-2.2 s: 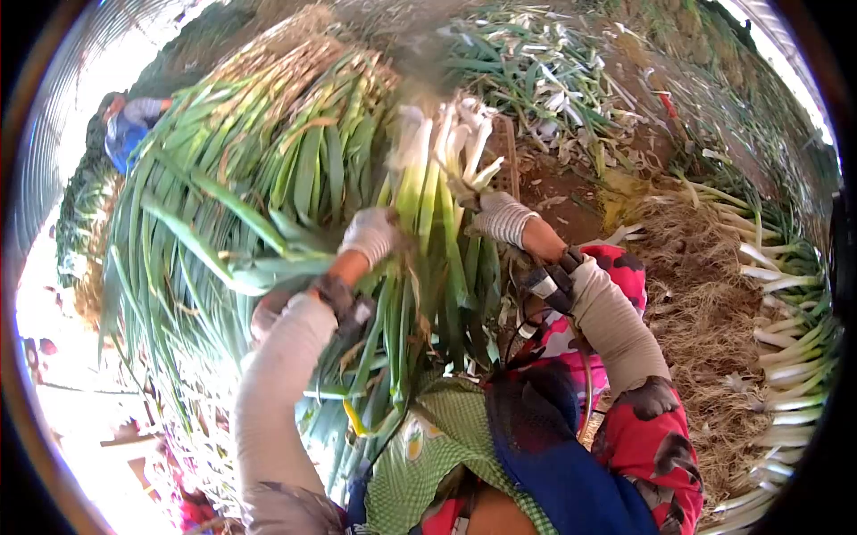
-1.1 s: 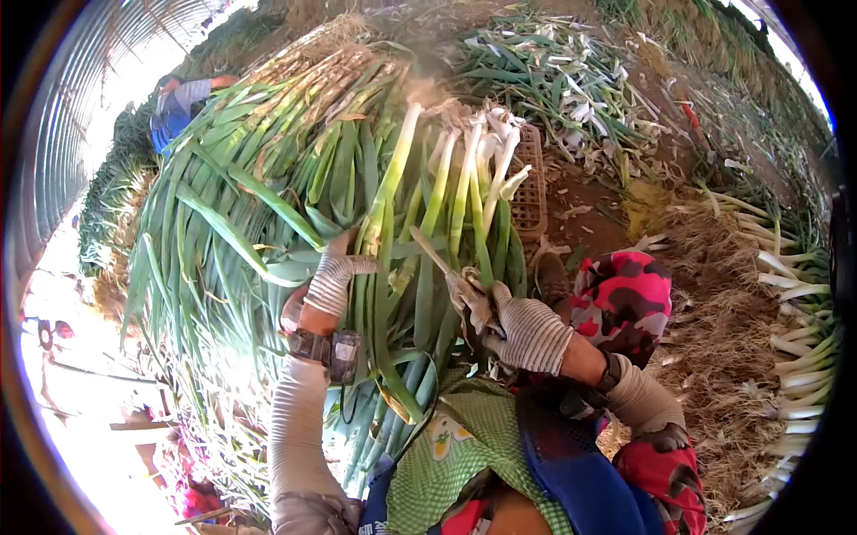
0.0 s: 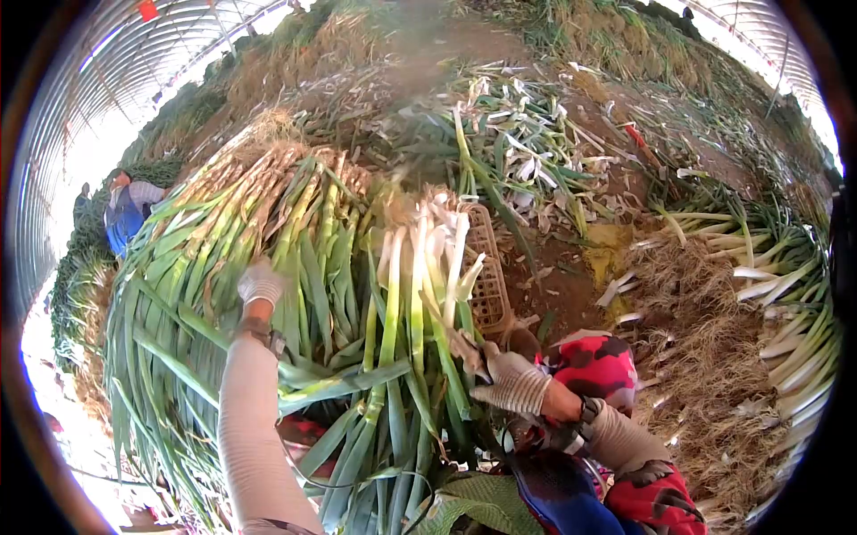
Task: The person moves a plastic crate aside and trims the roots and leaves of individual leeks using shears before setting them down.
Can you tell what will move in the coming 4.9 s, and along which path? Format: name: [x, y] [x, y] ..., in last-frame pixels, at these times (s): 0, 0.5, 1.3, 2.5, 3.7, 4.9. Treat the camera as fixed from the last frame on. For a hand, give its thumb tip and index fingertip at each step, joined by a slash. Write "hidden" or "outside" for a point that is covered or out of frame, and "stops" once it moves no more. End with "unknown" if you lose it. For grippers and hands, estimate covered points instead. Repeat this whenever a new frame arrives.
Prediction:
metal trimming shears: [462, 348] [401, 385] [404, 418] [412, 290] [372, 328] [373, 346]
leek with dry leaf: [284, 254] [319, 376] [349, 381] [376, 368] [438, 389] [438, 389]
thick leek: hidden hidden hidden hidden [290, 289] [332, 299]
left hand: [289, 275]/[266, 266] [350, 403]/[327, 384] [395, 411]/[363, 398] [408, 415]/[373, 378] [291, 337]/[275, 314] [341, 318]/[333, 316]
right hand: [477, 393]/[488, 355] [427, 433]/[439, 397] [439, 452]/[443, 424] [432, 316]/[432, 300] [396, 363]/[401, 335] [397, 371]/[405, 348]

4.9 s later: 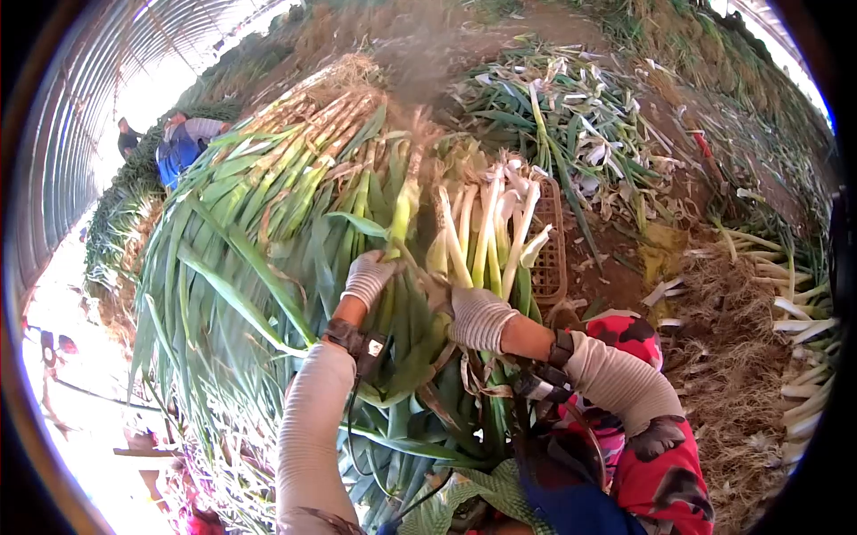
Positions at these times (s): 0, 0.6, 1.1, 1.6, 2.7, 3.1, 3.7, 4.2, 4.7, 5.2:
metal trimming shears: [434, 292] [460, 309] [503, 274] [496, 240] [518, 202] [485, 242] [464, 304] [489, 331] [473, 288] [453, 211]
thick leek: [396, 241] [421, 314] [481, 298] [483, 288] [486, 305] [467, 292] hidden hidden hidden hidden
long green leek: hidden hidden hidden hidden hidden [396, 193] [432, 297] [454, 300] [459, 305] [460, 297]
left hand: [401, 262]/[393, 259] [420, 347]/[410, 337] [487, 323]/[465, 316] [487, 322]/[464, 310] [477, 311]/[458, 299] [373, 219]/[355, 199] [443, 346]/[424, 325] [460, 358]/[442, 340] stops
right hand: [453, 321]/[464, 299] [478, 337]/[487, 317] [516, 310]/[526, 284] [501, 266]/[512, 255] [525, 234]/[535, 212] [489, 285]/[498, 260] [481, 348]/[492, 318] [507, 364]/[516, 337] [484, 313]/[494, 306] [457, 228]/[458, 220]

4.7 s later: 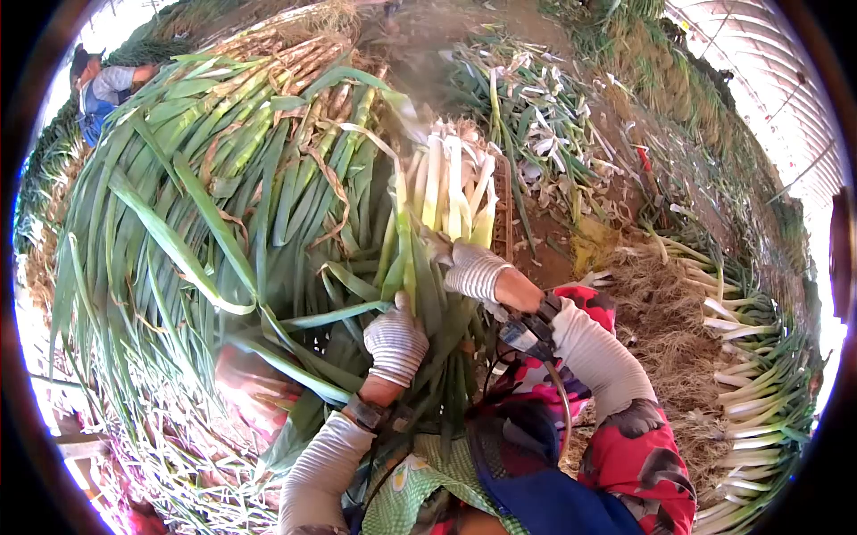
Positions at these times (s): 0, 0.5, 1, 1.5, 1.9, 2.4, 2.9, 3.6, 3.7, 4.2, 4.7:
metal trimming shears: [437, 246] [411, 170] [485, 265] [490, 217] [480, 196] [460, 207] [453, 262] [469, 314] [471, 322] [445, 256] [428, 216]
long green leek: [407, 267] [408, 259] [408, 265] [436, 279] [438, 269] [438, 269] [438, 269] hidden hidden hidden hidden
green leek: hidden hidden hidden hidden [375, 129] [369, 130] [400, 219] [422, 265] [420, 263] [416, 257] [411, 263]
left hand: [418, 322]/[399, 301] [416, 322]/[396, 297] [422, 308]/[402, 279] [446, 350]/[433, 321] [395, 184]/[382, 182] [370, 154]/[350, 139] [393, 247]/[378, 213] [439, 303]/[409, 274] [437, 303]/[407, 276] [434, 302]/[403, 276] [429, 301]/[401, 272]
right hand: [448, 272]/[455, 267] [414, 188]/[414, 181] [494, 301]/[500, 279] [508, 240]/[493, 203] [491, 228]/[494, 201] [463, 251]/[478, 230] [461, 312]/[475, 277] [490, 351]/[500, 324] [484, 359]/[500, 332] [454, 278]/[468, 266] [444, 242]/[439, 222]

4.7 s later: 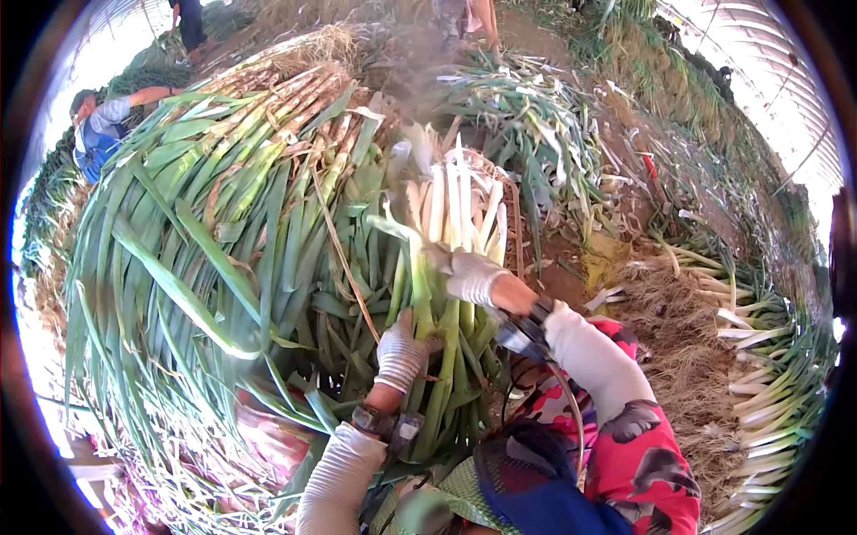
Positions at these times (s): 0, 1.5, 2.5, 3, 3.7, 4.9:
metal trimming shears: [437, 257] [469, 260] [506, 275] [502, 314] [494, 237] [545, 289]
green leek: [422, 301] [442, 319] [442, 319] hidden hidden hidden
thick leek: hidden [330, 171] [481, 123] [441, 282] [439, 273] [501, 341]
left hand: [441, 339]/[413, 310] [335, 206]/[326, 174] [389, 134]/[381, 99] [435, 297]/[420, 278] [431, 300]/[416, 282] [529, 81]/[470, 14]
right hand: [453, 283]/[448, 262] [470, 307]/[486, 276] [497, 318]/[511, 288] [506, 343]/[521, 322] [497, 246]/[498, 246] [542, 332]/[550, 300]

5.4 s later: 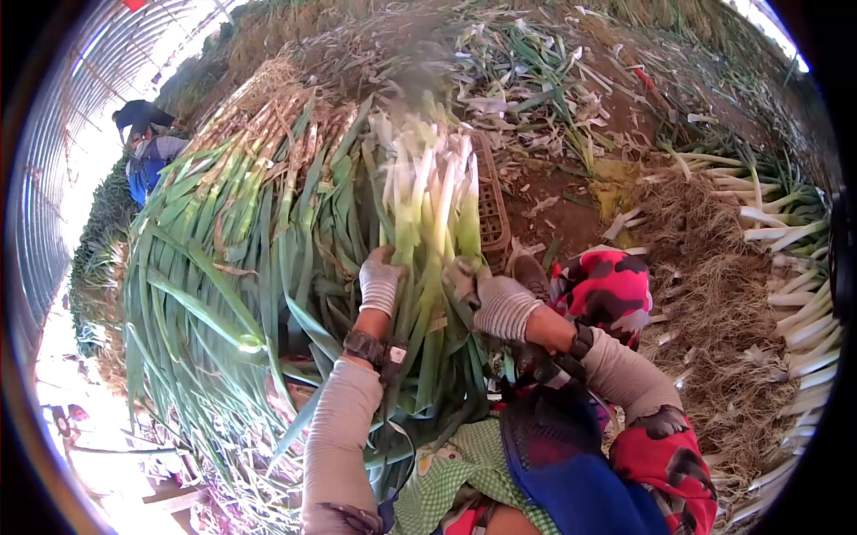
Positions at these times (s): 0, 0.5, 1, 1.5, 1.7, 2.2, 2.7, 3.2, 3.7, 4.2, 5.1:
metal trimming shears: [459, 278] [449, 222] [432, 210] [398, 205] [394, 219] [462, 282] [442, 282] [430, 206] [429, 181] [417, 238] [411, 205]
green leek: [404, 247] [404, 242] [384, 248] [384, 248] [384, 248] hidden hidden hidden hidden hidden hidden
thick leek: hidden hidden [299, 188] [286, 207] [255, 186] [397, 243] [399, 246] [395, 240] [397, 233] [383, 259] [384, 255]
left hand: [404, 269]/[389, 248] [410, 264]/[397, 250] [371, 257]/[366, 254] [293, 222]/[280, 211] [266, 204]/[255, 186] [411, 263]/[386, 248] [404, 263]/[391, 245] [414, 266]/[390, 244] [411, 269]/[392, 247] [369, 272]/[357, 259] [304, 202]/[289, 180]
right hand: [477, 310]/[489, 285] [471, 246]/[461, 221] [446, 232]/[451, 218] [410, 255]/[424, 222] [405, 263]/[417, 231] [472, 325]/[489, 288] [453, 304]/[470, 281] [437, 229]/[446, 222] [439, 204]/[442, 191] [430, 275]/[439, 247] [432, 233]/[441, 214]

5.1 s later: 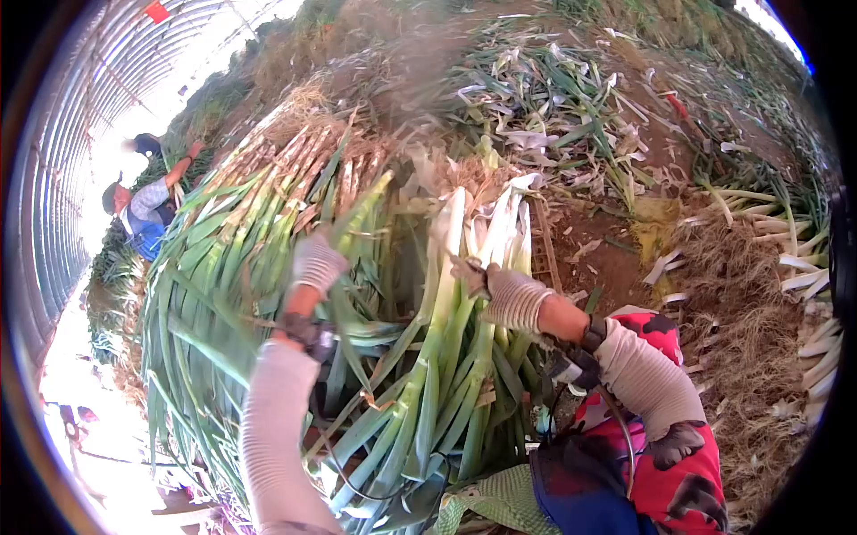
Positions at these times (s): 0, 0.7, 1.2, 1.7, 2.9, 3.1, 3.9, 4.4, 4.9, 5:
metal trimming shears: [467, 273] [502, 387] [459, 308] [441, 235] [487, 280] [461, 300] [425, 271] [438, 268] [517, 192] [526, 213]
green leek: [341, 238] [437, 353] [431, 342] [423, 331] [434, 323] [434, 323] [434, 323] [434, 323] hidden hidden
unpeeled leek: hidden hidden hidden hidden hidden [370, 228] [379, 276] [399, 247] [384, 191] [313, 122]
left hand: [343, 259]/[326, 233] [451, 397]/[414, 355] [444, 399]/[406, 356] [442, 389]/[404, 347] [396, 283]/[375, 263] [389, 250]/[364, 214] [374, 330]/[374, 314] [403, 256]/[388, 247] [388, 208]/[366, 180] [311, 111]/[287, 115]
right hand: [490, 307]/[498, 283] [516, 423]/[531, 390] [472, 338]/[474, 319] [449, 255]/[441, 234] [501, 322]/[510, 297] [481, 351]/[495, 311] [433, 295]/[447, 276] [455, 301]/[461, 273] [506, 245]/[521, 207] [512, 255]/[527, 218]

